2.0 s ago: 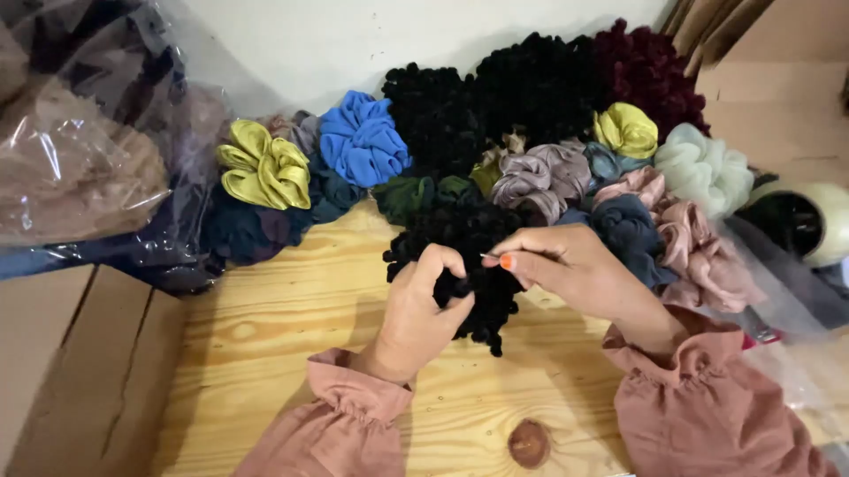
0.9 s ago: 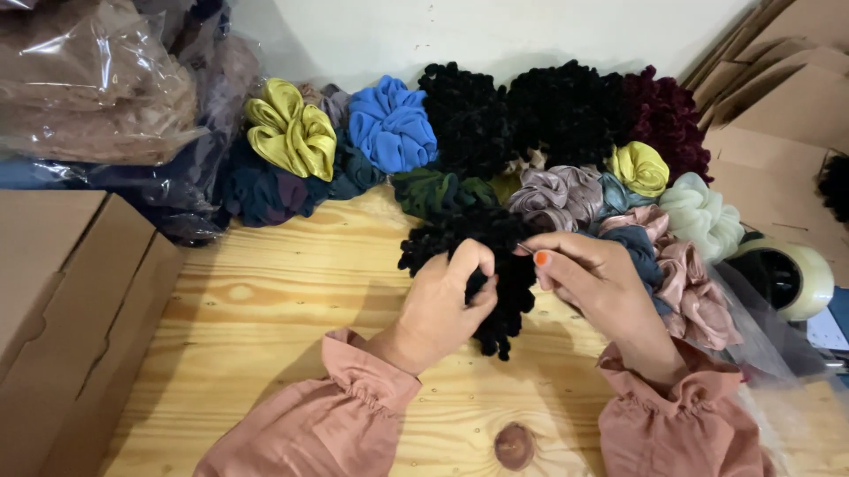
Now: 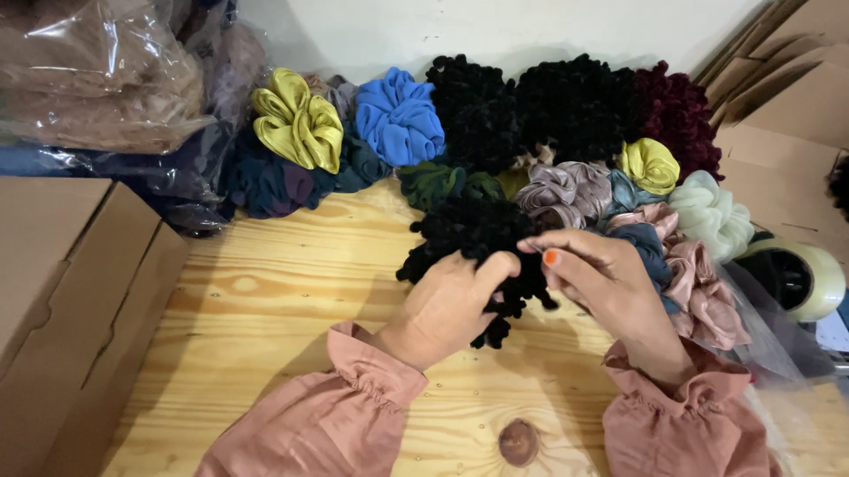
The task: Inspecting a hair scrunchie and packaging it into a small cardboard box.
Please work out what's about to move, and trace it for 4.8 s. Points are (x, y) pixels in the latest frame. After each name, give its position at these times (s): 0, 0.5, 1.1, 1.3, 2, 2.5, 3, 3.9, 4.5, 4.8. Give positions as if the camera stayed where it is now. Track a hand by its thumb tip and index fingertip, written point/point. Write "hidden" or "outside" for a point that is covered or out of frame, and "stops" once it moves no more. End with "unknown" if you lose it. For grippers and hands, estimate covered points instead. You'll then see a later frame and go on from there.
small metal thread snips: (537, 248) (526, 252) (518, 254) (518, 255) (523, 249) (521, 257) (521, 255) (521, 249) (518, 258) (525, 246)
left hand: (500, 295)/(511, 266) (503, 292)/(501, 264) (503, 290)/(493, 262) (502, 289)/(496, 266) (500, 295)/(494, 272) (502, 291)/(494, 274) (501, 294)/(495, 272) (495, 289)/(490, 272) (496, 286)/(487, 269) (506, 263)/(488, 209)
right hand: (552, 250)/(532, 251) (538, 256)/(522, 259) (533, 259)/(514, 252) (535, 260)/(518, 260) (539, 253)/(515, 244) (531, 261)/(514, 249) (531, 258)/(513, 251) (536, 252)/(515, 247) (533, 258)/(513, 255) (540, 249)/(519, 244)

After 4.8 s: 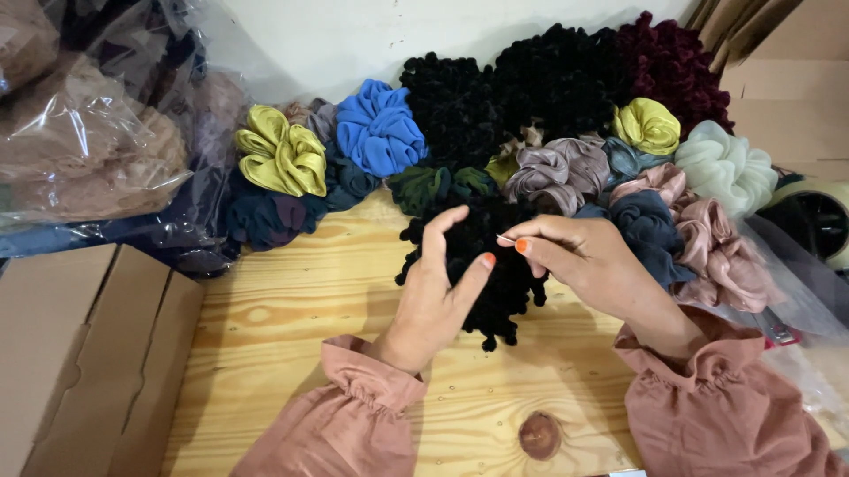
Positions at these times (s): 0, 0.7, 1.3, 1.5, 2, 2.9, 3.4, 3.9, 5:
black fuzzy scrunchie: (472, 265) (460, 250) (470, 265) (471, 263) (464, 256) (460, 248) stops
small metal thread snips: (508, 240) (507, 242) (518, 241) (505, 257) (499, 265) (503, 256) (506, 249) (505, 248) (498, 258)
left hand: (489, 261)/(465, 209) (477, 272)/(461, 245) (500, 277)/(467, 256) (512, 295)/(477, 264) (487, 286)/(464, 257) (478, 256)/(471, 253) (479, 261)/(461, 248) (469, 254)/(447, 234) (477, 273)/(478, 255)
right hand: (524, 240)/(502, 238) (523, 242)/(502, 239) (532, 242)/(511, 240) (519, 256)/(498, 256) (513, 266)/(493, 264) (518, 255)/(495, 253) (520, 248)/(498, 242) (520, 248)/(499, 245) (512, 256)/(491, 251)

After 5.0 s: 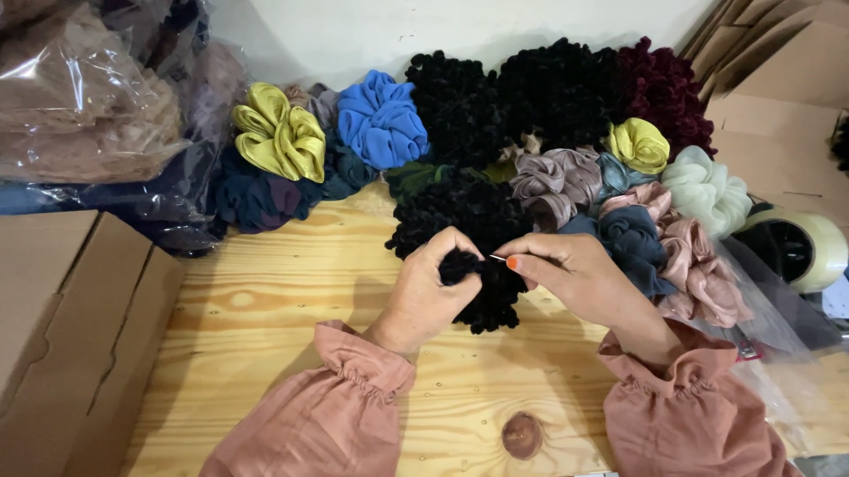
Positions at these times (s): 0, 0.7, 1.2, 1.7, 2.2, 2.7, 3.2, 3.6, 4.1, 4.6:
black fuzzy scrunchie: (460, 248) (477, 252) (478, 253) (472, 256) (484, 265) (471, 264) stops
small metal thread snips: (500, 258) (509, 254) (514, 257) (531, 265) (522, 251) (524, 261) (508, 258) (502, 251) stops
left hand: (476, 272)/(480, 254) (477, 257)/(476, 209) (469, 258)/(483, 235) (475, 241)/(455, 244) (487, 258)/(480, 230) (469, 243)/(448, 237) (467, 263)/(450, 224) (483, 269)/(464, 229) (478, 268)/(460, 226) (473, 271)/(461, 223)
right hand: (514, 257)/(493, 251) (520, 256)/(502, 253) (528, 262)/(505, 251) (546, 268)/(520, 261) (538, 255)/(514, 250) (540, 264)/(516, 256) (523, 260)/(502, 255) (517, 256)/(497, 254) (524, 259)/(507, 255) (516, 259)/(498, 250)

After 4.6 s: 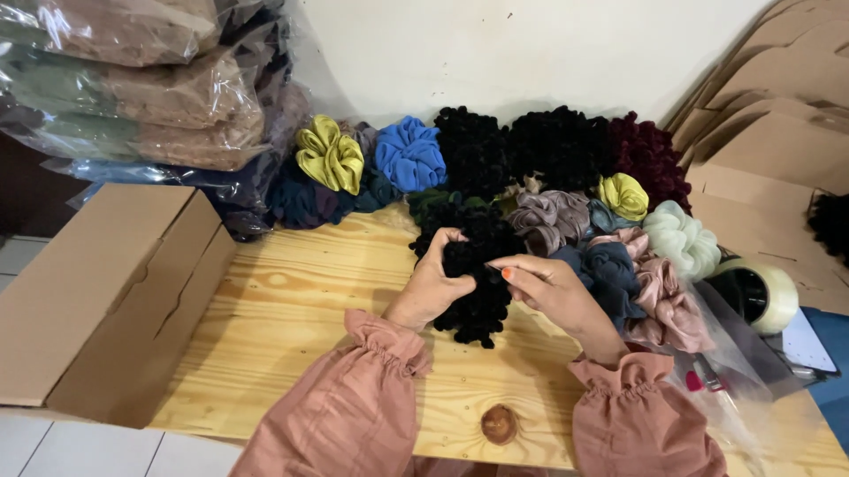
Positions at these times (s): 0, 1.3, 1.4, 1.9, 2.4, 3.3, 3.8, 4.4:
left hand: (472, 280)/(466, 240) (472, 266)/(458, 236) (479, 265)/(458, 235) (468, 268)/(452, 238) (465, 268)/(451, 235) (472, 262)/(456, 241) stops

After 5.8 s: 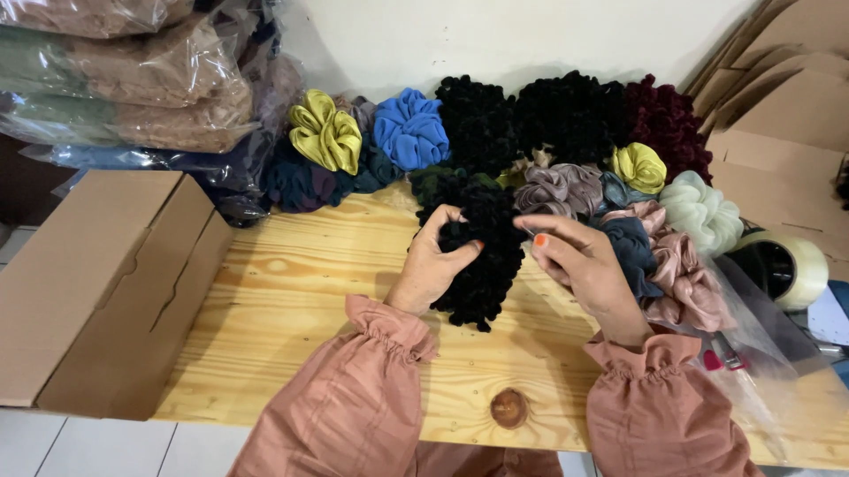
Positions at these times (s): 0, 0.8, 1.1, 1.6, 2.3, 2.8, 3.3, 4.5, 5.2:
small metal thread snips: (529, 233) (519, 238) (515, 248) (517, 247) (516, 245) (512, 253) (516, 247) (514, 248) (511, 254)
left hand: (481, 242)/(467, 221) (478, 234)/(471, 231) (482, 238)/(475, 226) (485, 252)/(483, 226) (486, 241)/(475, 227) (484, 238)/(467, 232) (476, 244)/(473, 235) (479, 252)/(473, 241) (482, 250)/(481, 240)
right hand: (539, 241)/(521, 221) (530, 246)/(509, 230) (526, 252)/(506, 245) (528, 250)/(508, 246) (529, 250)/(510, 229) (524, 255)/(502, 239) (528, 254)/(508, 241) (525, 254)/(507, 243) (522, 257)/(503, 246)

